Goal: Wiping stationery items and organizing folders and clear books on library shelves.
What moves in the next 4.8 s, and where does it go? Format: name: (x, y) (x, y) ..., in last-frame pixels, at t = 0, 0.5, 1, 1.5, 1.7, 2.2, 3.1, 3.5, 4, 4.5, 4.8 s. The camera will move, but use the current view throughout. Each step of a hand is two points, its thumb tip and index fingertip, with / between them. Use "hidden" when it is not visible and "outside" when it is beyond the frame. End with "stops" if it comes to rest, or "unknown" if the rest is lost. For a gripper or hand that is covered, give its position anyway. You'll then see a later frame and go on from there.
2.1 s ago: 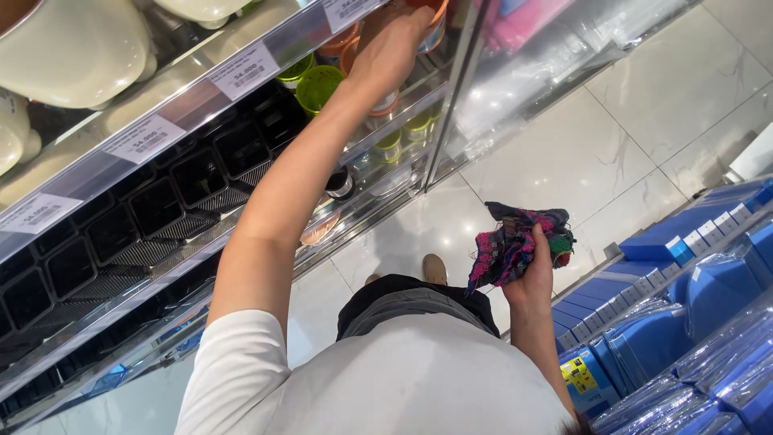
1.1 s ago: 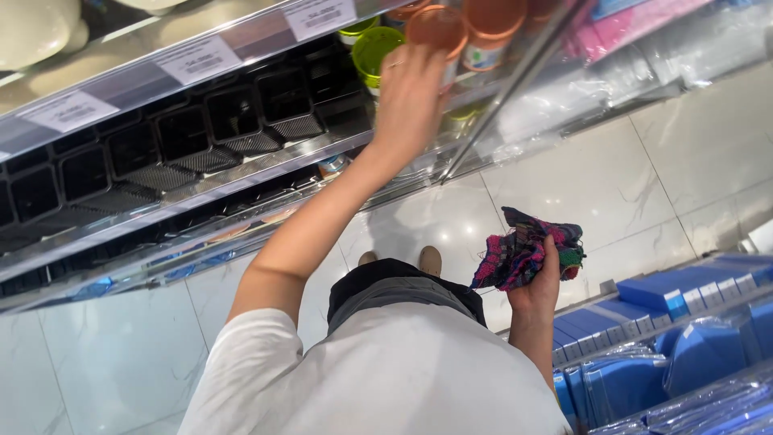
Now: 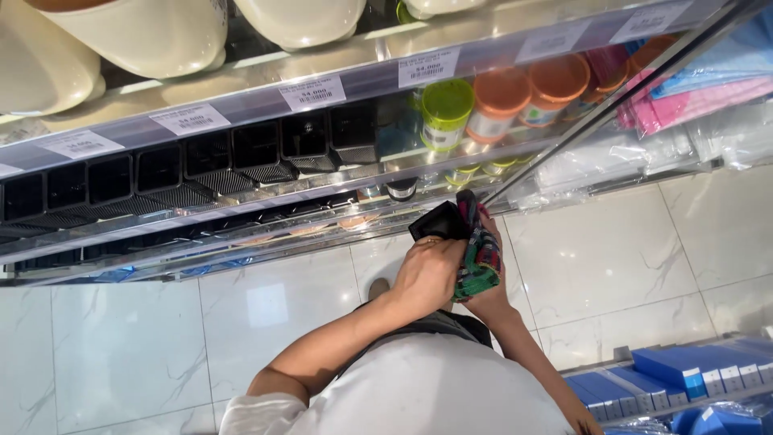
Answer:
multicolored plaid cloth: (479, 251) (518, 248) (514, 237) (515, 264) (517, 269) (515, 273) (479, 269) (485, 257) (461, 256) (488, 245) (476, 252)
black square mesh pen holder: (440, 230) (466, 276) (464, 261) (410, 178) (399, 148) (392, 119) (384, 137) stops
black square mesh pen holder: (354, 133) (354, 133) (354, 133) (354, 133) (354, 133) (354, 133) (349, 133) (357, 196) (407, 251) (437, 279) (418, 258)
left hand: (453, 262)/(459, 256) (462, 277)/(467, 265) (465, 271)/(470, 257) (418, 210)/(432, 198) (407, 181)/(422, 169) (401, 140)/(415, 122) (352, 153)/(363, 147) (363, 233)/(377, 220) (432, 273)/(435, 262) (434, 273)/(442, 257) (421, 263)/(428, 249)
right hand: (439, 271)/(478, 217) (511, 284)/(502, 235) (504, 232)/(490, 224) (524, 245)/(514, 243) (528, 250)/(519, 246) (525, 257)/(515, 251) (482, 255)/(470, 251) (447, 275)/(458, 268) (435, 290)/(439, 227) (473, 249)/(461, 235) (454, 250)/(453, 237)

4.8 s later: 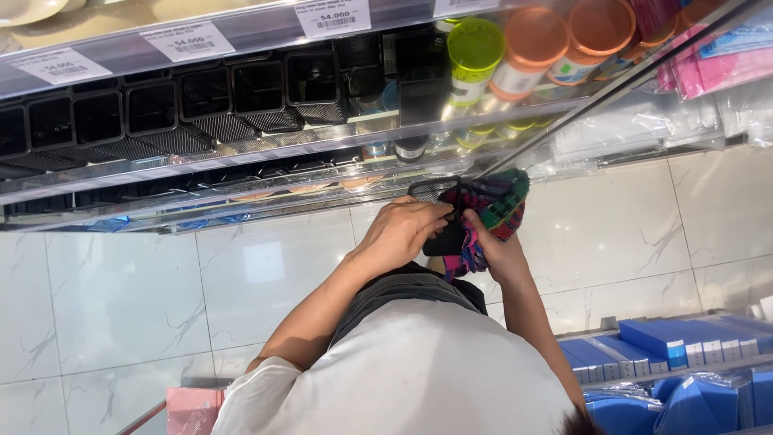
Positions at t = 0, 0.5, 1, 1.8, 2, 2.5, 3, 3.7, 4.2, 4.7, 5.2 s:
multicolored plaid cloth: (493, 217) (505, 225) (506, 231) (492, 235) (494, 250) (509, 272) (490, 275) (488, 266) (519, 287) (626, 312) (587, 280)
black square mesh pen holder: (440, 217) (369, 118) (365, 80) (357, 98) stops
black round labeled pen holder: (411, 147) (411, 147) (411, 147) (411, 147) (405, 150) (396, 154) (518, 249) (520, 242) (600, 248) (640, 312) (594, 289)
left hand: (440, 224)/(448, 210) (373, 156)/(390, 138) (369, 104)/(383, 91) (416, 186)/(417, 166) (410, 157)/(412, 145) (394, 168)/(392, 168) (476, 257)/(481, 257) (474, 238)/(487, 235) (495, 229)/(507, 223) (502, 272)/(521, 272) (490, 269)/(503, 270)
right hand: (470, 214)/(469, 202) (485, 224)/(492, 210) (486, 229)/(494, 216) (473, 234)/(480, 220) (475, 246)/(483, 235) (491, 266)/(495, 259) (466, 274)/(522, 248) (469, 273)/(508, 245) (496, 282)/(502, 273) (598, 327)/(594, 261) (560, 274)/(573, 263)

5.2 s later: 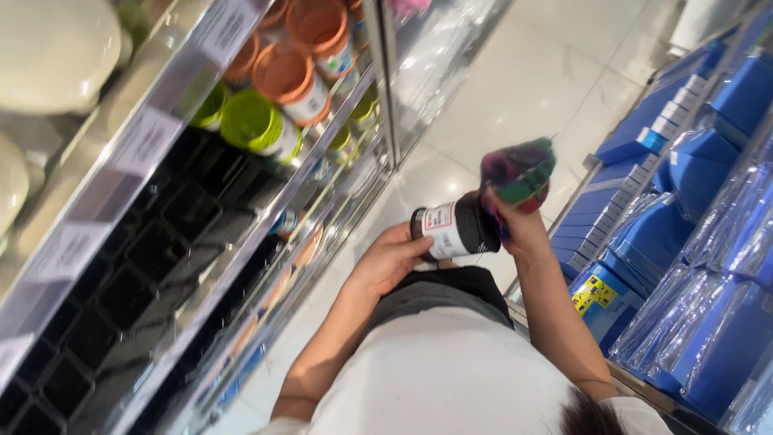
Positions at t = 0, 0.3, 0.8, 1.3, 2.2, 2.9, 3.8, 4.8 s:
multicolored plaid cloth: (516, 179) (533, 169) (533, 180) (538, 209) (550, 201) (493, 201) (544, 195) (532, 202)
black round labeled pen holder: (453, 228) (373, 195) (309, 161) (312, 162) (278, 185) stops
yellow-green round pen holder: (341, 145) (341, 145) (341, 145) (341, 145) (318, 144) (508, 151) (600, 122) (283, 141)
left hand: (429, 239)/(442, 230) (385, 214)/(388, 207) (321, 172)/(322, 172) (332, 183)/(324, 160) (325, 158)/(325, 158) (483, 194)/(477, 195) (529, 199)/(528, 199) (296, 150)/(295, 149)
right hand: (491, 193)/(497, 174) (511, 167)/(520, 154) (509, 185)/(520, 170) (517, 209)/(526, 198) (525, 202)/(531, 192) (476, 215)/(491, 177) (539, 185)/(519, 180) (537, 188)/(530, 184)

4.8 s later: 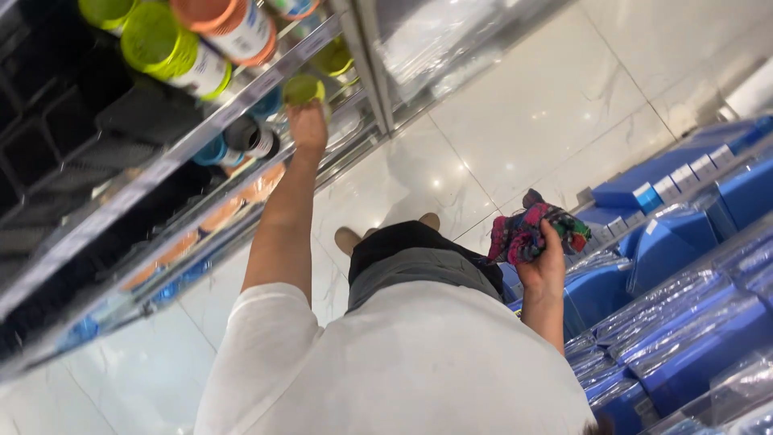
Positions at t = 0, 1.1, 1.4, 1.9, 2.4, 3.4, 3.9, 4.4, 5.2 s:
multicolored plaid cloth: (535, 232) (573, 310) (578, 364) (556, 410) (602, 413) (706, 311) (621, 358) (603, 362) (580, 369)
yellow-green round pen holder: (303, 93) (299, 141) stops
pale blue clear book: outside outside outside outside outside (688, 274) (739, 265) (672, 411) outside
left hand: (316, 104)/(315, 102) (581, 270)/(580, 265) outside outside (697, 264)/(724, 247) (576, 273)/(584, 259) (605, 256)/(621, 241) (587, 328)/(589, 322) outside/(723, 429)
right hand: (545, 220)/(539, 214) (572, 303)/(569, 294) (579, 352)/(584, 347) (559, 397)/(562, 394) (581, 403)/(613, 419) (628, 291)/(749, 297) (640, 385)/(642, 345) (636, 381)/(638, 346) (593, 392)/(595, 365)

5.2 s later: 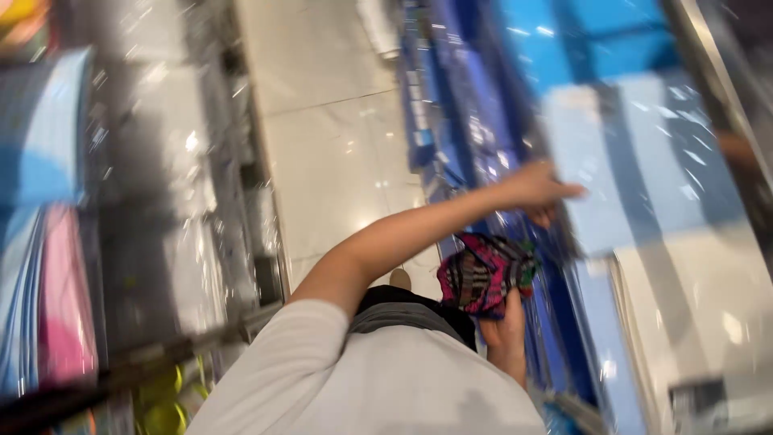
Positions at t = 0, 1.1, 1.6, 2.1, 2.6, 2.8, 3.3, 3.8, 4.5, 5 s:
multicolored plaid cloth: (486, 274) (374, 163) (279, 114) (270, 99) (236, 124) (245, 122) (250, 126) (234, 116) (92, 204) (23, 176)
blue checkered cartoon folder pack: (18, 302) (18, 302) (18, 302) (18, 302) (18, 302) outside outside outside outside outside
left hand: (583, 191)/(565, 200) (60, 189)/(117, 162) (66, 171)/(96, 146) (30, 185)/(83, 168) outside/(39, 367) outside/(13, 370) outside (12, 353)/(4, 352) (158, 240)/(153, 248) (155, 243)/(158, 253)
right hand: (508, 276)/(489, 259) (379, 150)/(371, 150) (277, 100)/(274, 106) (263, 87)/(262, 97) (227, 113)/(226, 125) (233, 111)/(233, 123) (239, 115)/(240, 126) (226, 108)/(223, 116) (160, 199)/(83, 237) (56, 195)/(3, 183)

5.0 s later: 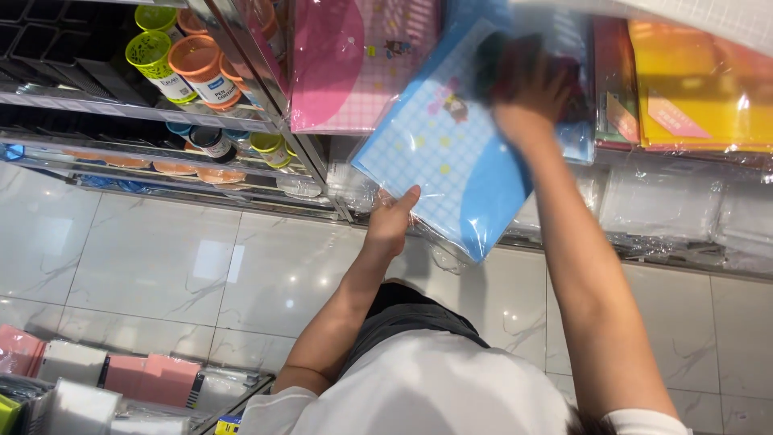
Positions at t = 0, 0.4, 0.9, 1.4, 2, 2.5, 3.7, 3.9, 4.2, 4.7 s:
multicolored plaid cloth: (522, 73) (467, 161) (528, 224) (528, 290) (581, 364) (577, 394) (529, 215) (532, 162) (612, 101) (546, 116)
blue checkered cartoon folder pack: (457, 143) (476, 129) (351, 50) (353, 33) (490, 106) stops
yellow-pink gradient folder pack: (703, 85) (703, 85) (703, 85) (703, 85) (703, 85) (689, 159) (637, 179) (619, 172) (599, 174) (593, 176)
left hand: (415, 187)/(407, 178) (409, 186)/(403, 177) (319, 103)/(311, 104) (310, 90)/(291, 94) (625, 126)/(620, 162) (611, 110)/(625, 132) (482, 228)/(486, 202) (476, 231)/(479, 222) (471, 229)/(474, 217) (466, 233)/(468, 211)
right hand: (494, 95)/(520, 54) (466, 209)/(443, 157) (528, 233)/(532, 220) (530, 297)/(537, 285) (580, 378)/(588, 369) (582, 404)/(580, 398) (506, 261)/(504, 207) (504, 213)/(499, 155) (555, 127)/(591, 86) (527, 161)/(538, 119)

